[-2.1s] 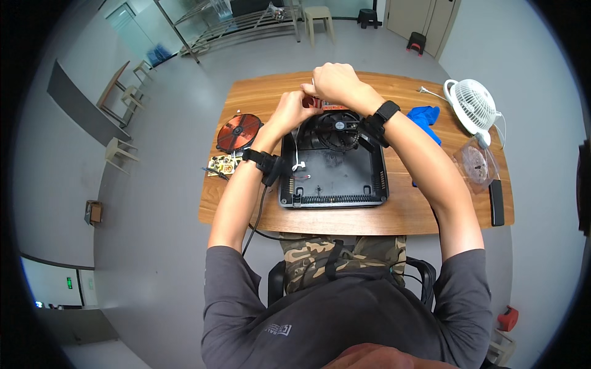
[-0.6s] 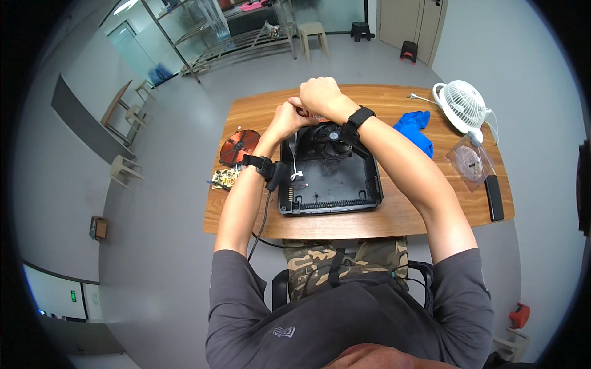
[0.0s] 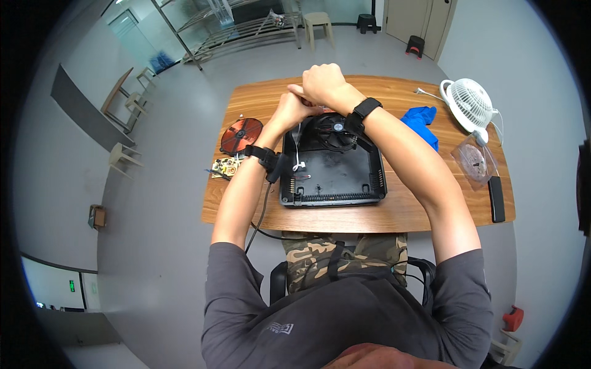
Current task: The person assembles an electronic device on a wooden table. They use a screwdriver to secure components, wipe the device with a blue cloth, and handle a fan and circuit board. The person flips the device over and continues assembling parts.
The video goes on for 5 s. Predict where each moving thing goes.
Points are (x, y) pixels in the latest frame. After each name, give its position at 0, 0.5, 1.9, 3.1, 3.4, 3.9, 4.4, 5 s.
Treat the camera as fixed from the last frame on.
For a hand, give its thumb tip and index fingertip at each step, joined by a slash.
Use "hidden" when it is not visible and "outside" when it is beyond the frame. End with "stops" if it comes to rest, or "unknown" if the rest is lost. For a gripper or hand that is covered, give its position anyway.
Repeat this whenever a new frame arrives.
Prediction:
red-handled screwdriver: (306, 101) (305, 97) (304, 94) (311, 93) (309, 89) (309, 92) (310, 90) (318, 98)
left hand: (321, 111)/(312, 104) (315, 110)/(313, 106) (313, 115)/(313, 108) (319, 111)/(316, 108) (325, 110)/(319, 104) (319, 109)/(311, 105) (314, 109)/(306, 104) (308, 126)/(306, 115)
right hand: (300, 87)/(313, 87) (301, 92)/(307, 77) (299, 97)/(304, 88) (304, 99)/(305, 87) (304, 98)/(311, 81) (300, 92)/(311, 76) (301, 94)/(314, 78) (302, 84)/(318, 73)

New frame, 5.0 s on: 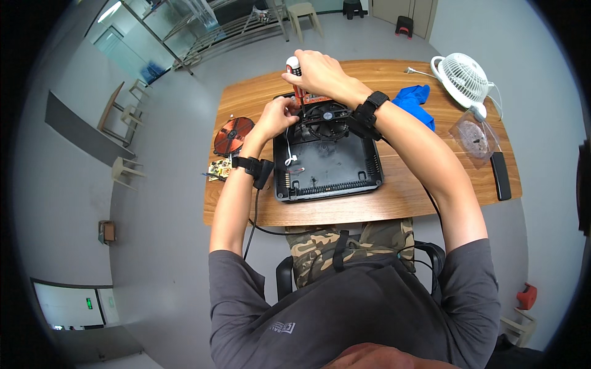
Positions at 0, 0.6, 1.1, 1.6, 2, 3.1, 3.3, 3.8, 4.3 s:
red-handled screwdriver: (298, 89) (297, 91) (382, 103) (387, 138) stops
black cooling fan: (328, 119) (328, 119) (328, 119) (328, 119) (328, 119) (331, 119) (328, 116) (305, 104) (261, 79)
left hand: (297, 119)/(295, 107) (296, 119)/(294, 116) (256, 155)/(257, 151) (266, 155)/(266, 155) (263, 155)/(263, 150) (320, 123)/(324, 111) (318, 122)/(321, 110) (296, 113)/(295, 99) (249, 86)/(253, 71)
right hand: (284, 77)/(300, 64) (285, 71)/(303, 62) (369, 78)/(385, 79) (373, 119)/(389, 116) (375, 121)/(388, 124) (349, 119)/(347, 105) (347, 119)/(345, 107) (330, 104)/(326, 94) (283, 79)/(287, 70)

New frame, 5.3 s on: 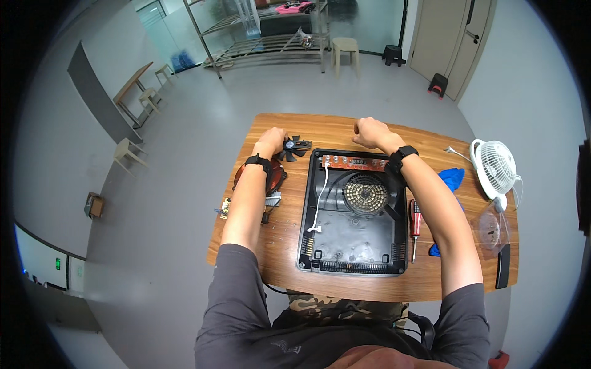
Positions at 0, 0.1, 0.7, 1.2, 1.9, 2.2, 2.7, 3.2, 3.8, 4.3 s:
red-handled screwdriver: (416, 224) (416, 224) (416, 224) (415, 225) (446, 176) (437, 172) (426, 172) (418, 175) stops
left hand: (277, 147)/(284, 140) (278, 148)/(284, 140) (335, 163)/(338, 150) (346, 167)/(353, 154) (352, 178)/(359, 169) (387, 177)/(388, 163) (407, 170)/(406, 160) (401, 173)/(398, 166) stops
right hand: (355, 139)/(359, 133) (364, 140)/(368, 135) (412, 185)/(424, 181) (402, 203)/(414, 201) (438, 144)/(449, 140) (425, 137)/(437, 129) (413, 141)/(427, 134) (406, 147)/(421, 141) stops

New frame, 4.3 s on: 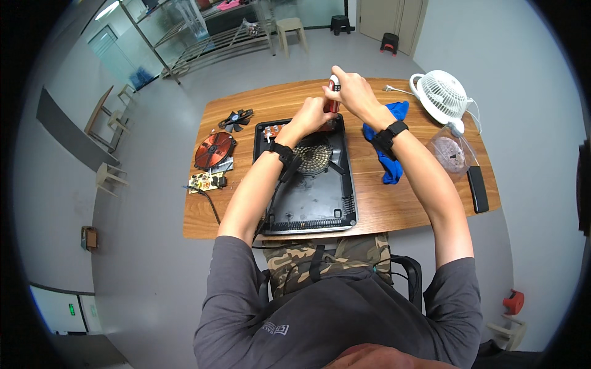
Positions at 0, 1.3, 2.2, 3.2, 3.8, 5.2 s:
red-handled screwdriver: (332, 105) (328, 104) (331, 102) (324, 94) (324, 96) (332, 104)
right hand: (324, 87)/(338, 79) (323, 94)/(338, 91) (324, 86)/(340, 89) (320, 95)/(331, 87) (325, 97)/(330, 86) (325, 94)/(337, 79)

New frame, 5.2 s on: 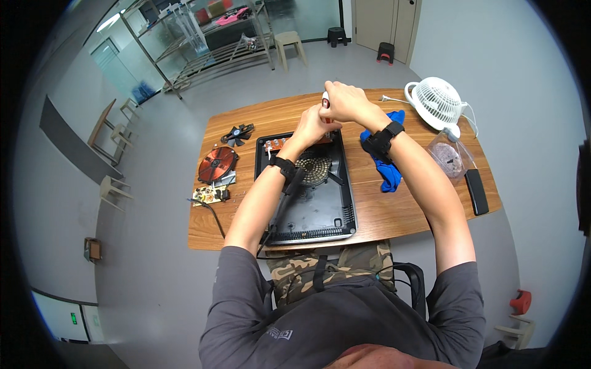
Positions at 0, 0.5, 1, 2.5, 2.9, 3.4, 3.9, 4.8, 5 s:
red-handled screwdriver: (328, 116) (329, 117) (328, 115) (330, 101) (341, 99) (335, 108) (329, 109) stops
left hand: (339, 127)/(331, 118) (338, 127)/(330, 119) (338, 126)/(329, 121) (323, 132)/(319, 127) (253, 137)/(249, 137) (248, 157)/(247, 153) (253, 136)/(253, 134) (332, 112)/(326, 106) (331, 112)/(327, 106)
right hand: (320, 107)/(331, 92) (322, 109)/(335, 90) (320, 107)/(337, 92) (324, 84)/(341, 82) (334, 82)/(350, 81) (327, 95)/(341, 92) (321, 96)/(334, 92) stops

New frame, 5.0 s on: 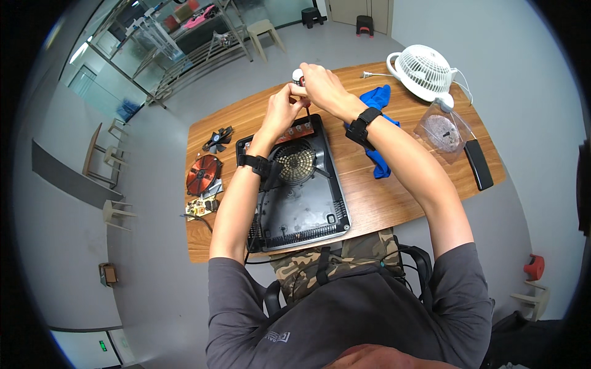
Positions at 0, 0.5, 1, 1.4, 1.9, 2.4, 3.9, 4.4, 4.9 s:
left hand: (307, 101)/(302, 95) (306, 100)/(300, 95) (306, 101)/(300, 96) (304, 100)/(299, 94) (305, 101)/(299, 95) (308, 100)/(297, 94) (314, 105)/(305, 99) (318, 108)/(308, 98) (311, 108)/(300, 101)

